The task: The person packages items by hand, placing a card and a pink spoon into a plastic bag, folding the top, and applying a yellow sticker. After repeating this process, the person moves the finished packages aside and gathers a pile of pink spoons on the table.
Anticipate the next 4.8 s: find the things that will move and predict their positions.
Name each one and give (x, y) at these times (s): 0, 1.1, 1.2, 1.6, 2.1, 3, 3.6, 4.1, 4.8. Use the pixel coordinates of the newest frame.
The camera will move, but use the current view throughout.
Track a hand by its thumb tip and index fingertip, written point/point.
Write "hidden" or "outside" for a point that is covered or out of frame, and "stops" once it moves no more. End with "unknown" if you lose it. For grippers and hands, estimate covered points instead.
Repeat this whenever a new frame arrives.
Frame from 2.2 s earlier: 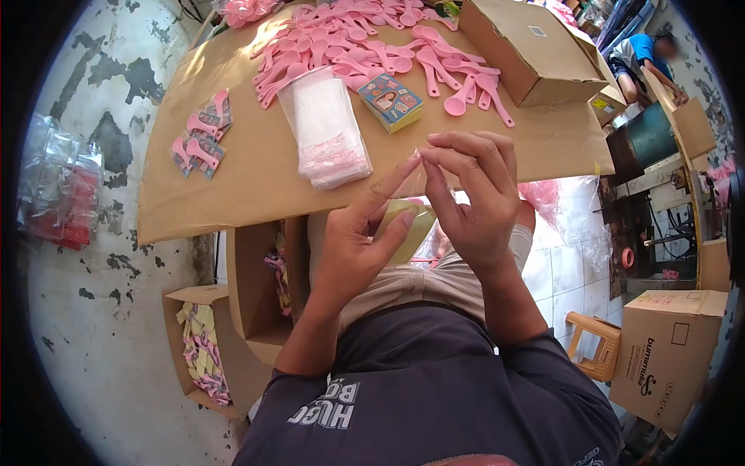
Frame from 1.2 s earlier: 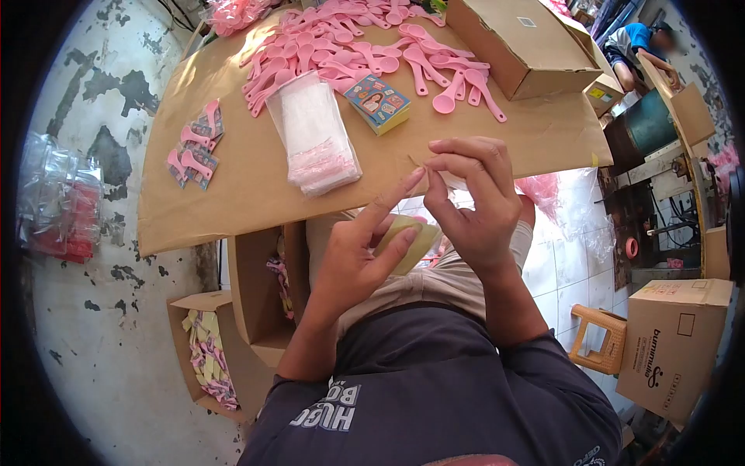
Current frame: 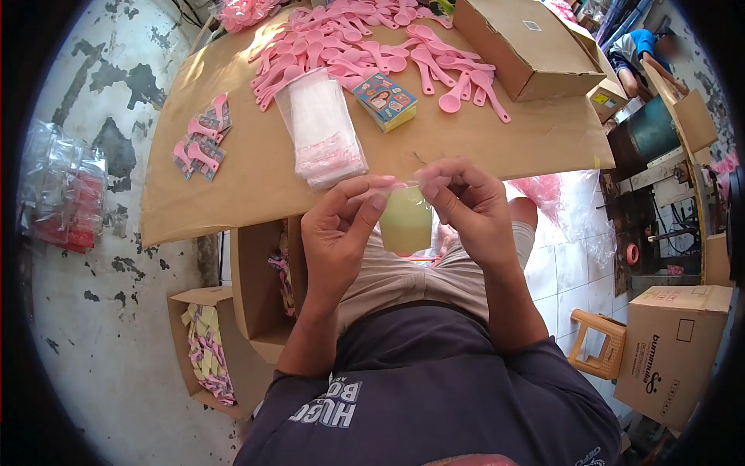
packaged pink spoon with card: (406, 218) (221, 158) (204, 158) (198, 176) stops
clear plastic bag: hidden hidden hidden (307, 120) (284, 116) (256, 138) (275, 137) (314, 133) (393, 151)
blue printed card with yellow back: (385, 98) (385, 98) (385, 98) (385, 98) (381, 93) (323, 134) (361, 159) (374, 171) (405, 147)
left hand: (381, 196)/(386, 178) (214, 175)/(200, 153) (192, 174)/(185, 153) (289, 116)/(282, 134) (283, 121)/(286, 129) (261, 121)/(271, 128) (280, 136)/(279, 130) (329, 139)/(328, 127) (389, 138)/(385, 127)
right hand: (428, 186)/(419, 177) (415, 190)/(422, 164) (426, 182)/(433, 166) (404, 93)/(423, 79) (396, 89)/(414, 91) (336, 128)/(344, 125) (379, 162)/(375, 159) (392, 176)/(388, 177) (428, 143)/(424, 144)

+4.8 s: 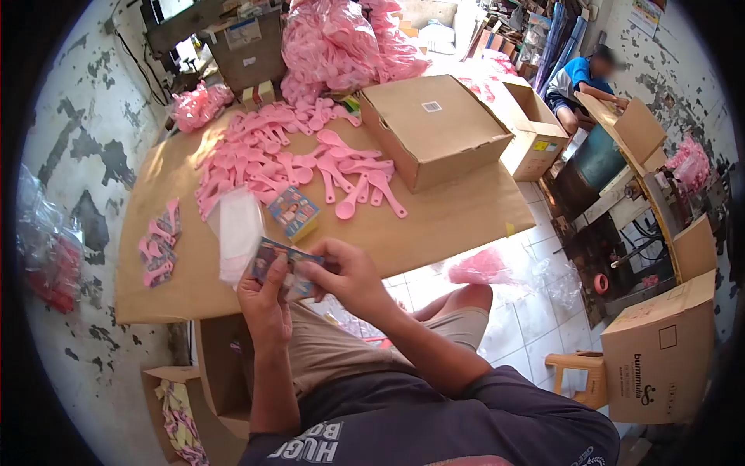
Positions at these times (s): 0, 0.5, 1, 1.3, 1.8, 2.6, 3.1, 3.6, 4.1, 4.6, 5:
clear plastic bag: (279, 270) (286, 282) (265, 286) (255, 281) (242, 280) (229, 277) (231, 267) (285, 278) (282, 279) (313, 277) (321, 287)
blue printed card with yellow back: (287, 267) (291, 283) (253, 282) (244, 276) (226, 277) (215, 272) (221, 265) (273, 277) (273, 278) (303, 281) (316, 290)
pink plastic spoon: (388, 192) (388, 192) (388, 192) (388, 192) (388, 192) (387, 196) (285, 280) (277, 266) (279, 264) (327, 260) hidden
left hand: (277, 260)/(276, 249) (291, 280)/(267, 243) (238, 257)/(235, 218) (235, 259)/(238, 223) (237, 258)/(250, 234) (197, 254)/(212, 234) (207, 255)/(226, 224) (258, 253)/(289, 232) (261, 246)/(296, 231) (264, 260)/(298, 229) (313, 273)/(313, 241)
right hand: (303, 262)/(305, 261) (312, 287)/(300, 280) (274, 280)/(285, 286) (269, 282)/(282, 273) (273, 292)/(267, 270) (391, 211)/(397, 204) (309, 302)/(303, 283) (313, 294)/(325, 279) (342, 284)/(331, 263) (324, 275)/(332, 241) (352, 264)/(363, 241)

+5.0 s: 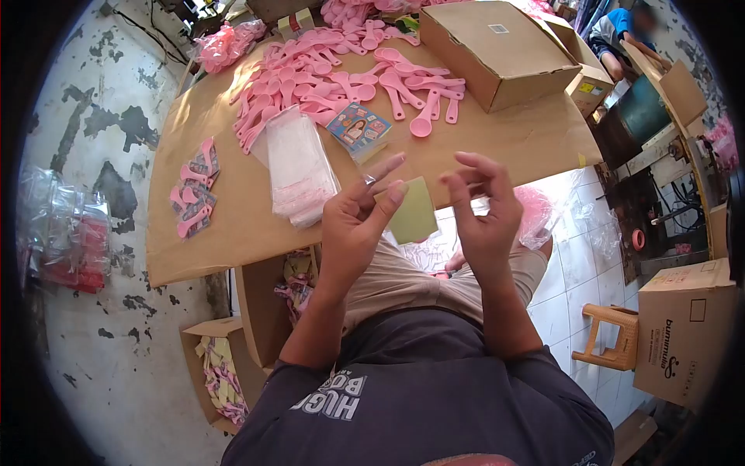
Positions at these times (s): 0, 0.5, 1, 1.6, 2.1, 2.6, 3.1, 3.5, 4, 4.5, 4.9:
clear plastic bag: (410, 207) (408, 219) (401, 225) (357, 250) (352, 264) (359, 217) (385, 215) (421, 227) (411, 212) (419, 203) (416, 195)
blue printed card with yellow back: (411, 210) (409, 227) (403, 236) (357, 258) (352, 266) (359, 220) (385, 220) (420, 231) (411, 214) (419, 204) (416, 197)
left hand: (403, 190)/(397, 154) (413, 205)/(399, 154) (410, 214)/(397, 158) (344, 228)/(352, 207) (335, 242)/(338, 217) (337, 197)/(340, 179) (356, 192)/(358, 174) (385, 196)/(386, 188) (383, 176)/(374, 151) (412, 201)/(412, 172) (403, 195)/(405, 166)
right hand: (448, 179)/(461, 153) (423, 169)/(421, 148) (419, 168)/(418, 152) (501, 185)/(506, 188) (380, 251)/(375, 228) (383, 189)/(380, 180) (424, 190)/(413, 184) (455, 200)/(449, 200) (437, 191)/(446, 179) (444, 187)/(463, 161) (422, 207)/(441, 165)

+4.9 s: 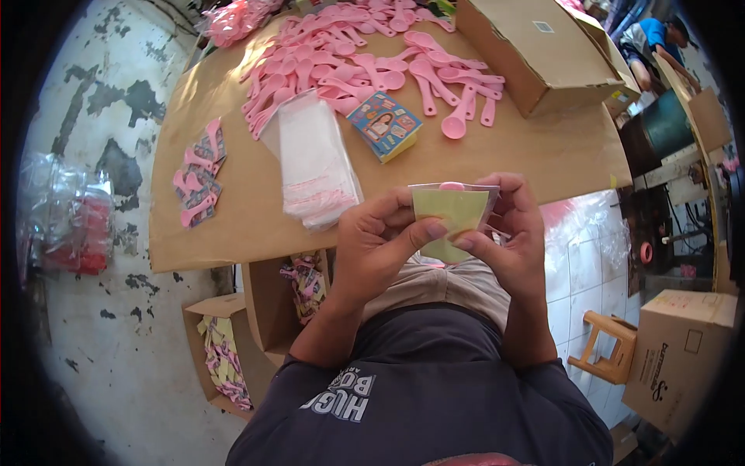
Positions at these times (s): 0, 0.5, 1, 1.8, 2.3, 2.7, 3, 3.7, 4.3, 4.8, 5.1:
clear plastic bag: (451, 219) (299, 230) (297, 214) (352, 242) (391, 273) (356, 241) (235, 170) (196, 171) stops
blue printed card with yellow back: (451, 221) (297, 231) (294, 216) (352, 246) (391, 276) (356, 243) (234, 172) (197, 173) stops
pink plastic spoon: hidden (298, 220) (289, 203) (350, 238) (386, 261) (356, 225) (232, 165) (192, 169) stops
left hand: (437, 220)/(441, 184) (277, 242)/(273, 208) (276, 227)/(263, 202) (347, 270)/(337, 247) (389, 285)/(387, 259) (347, 247)/(343, 224) (238, 176)/(225, 161) (226, 184)/(217, 169) stops
right hand: (455, 233)/(480, 185) (493, 280)/(487, 274) (513, 284)/(516, 281) (443, 331)/(426, 286) (471, 278)/(471, 274) (509, 266)/(516, 250) (509, 275)/(500, 274) (512, 264)/(492, 264) (470, 245)/(510, 224) (482, 207)/(498, 200) (505, 236)/(494, 236)

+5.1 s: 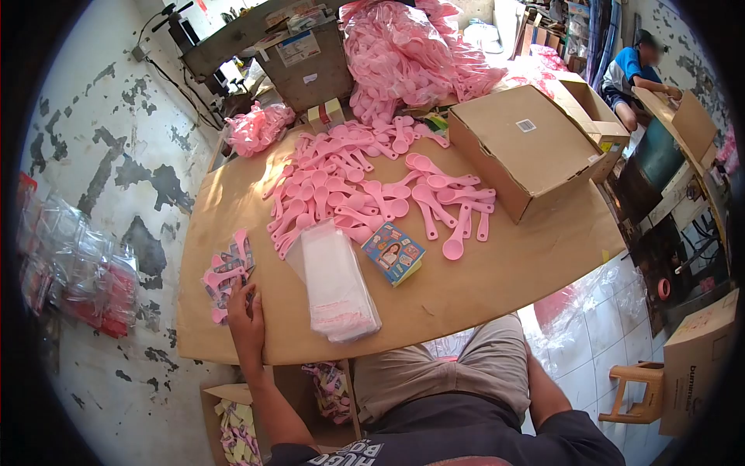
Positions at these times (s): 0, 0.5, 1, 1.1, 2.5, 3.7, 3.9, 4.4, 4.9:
right hand: (513, 325)/(505, 325) (522, 352)/(509, 353) (480, 392)/(470, 369) (482, 377)/(463, 353) (452, 226)/(459, 190) unknown

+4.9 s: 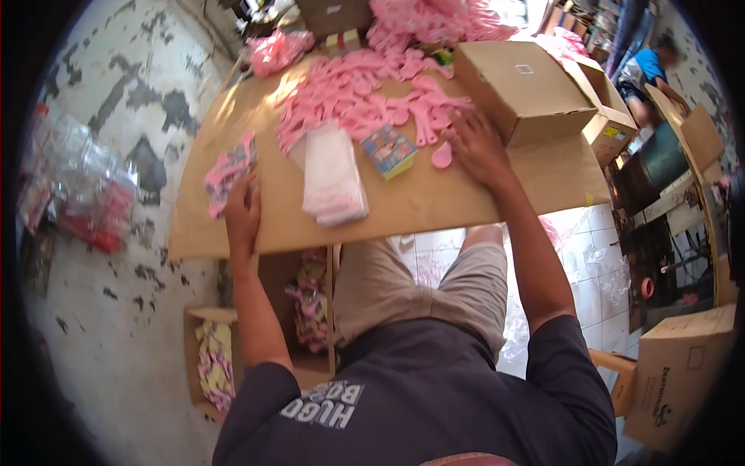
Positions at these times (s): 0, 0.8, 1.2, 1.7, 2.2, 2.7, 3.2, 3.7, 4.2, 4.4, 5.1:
clear plastic bag: hidden hidden hidden hidden hidden hidden hidden (324, 169) (323, 167) (299, 173) (289, 174)
left hand: (256, 188)/(252, 172) (261, 187)/(247, 161) (268, 193)/(242, 167) (271, 183)/(242, 159) (264, 188)/(239, 160) (262, 188)/(240, 160) (263, 181)/(238, 158) (247, 173)/(248, 175) (306, 153)/(298, 170) (280, 157)/(282, 162) (267, 154)/(268, 150)
right hand: (445, 132)/(453, 109) (445, 136)/(450, 107) (444, 136)/(452, 104) (444, 139)/(453, 105) (446, 133)/(460, 104) (441, 136)/(456, 108) (446, 133)/(458, 107) (461, 120)/(465, 100) (453, 145)/(441, 132) (452, 142)/(441, 128) (392, 147)/(411, 136)

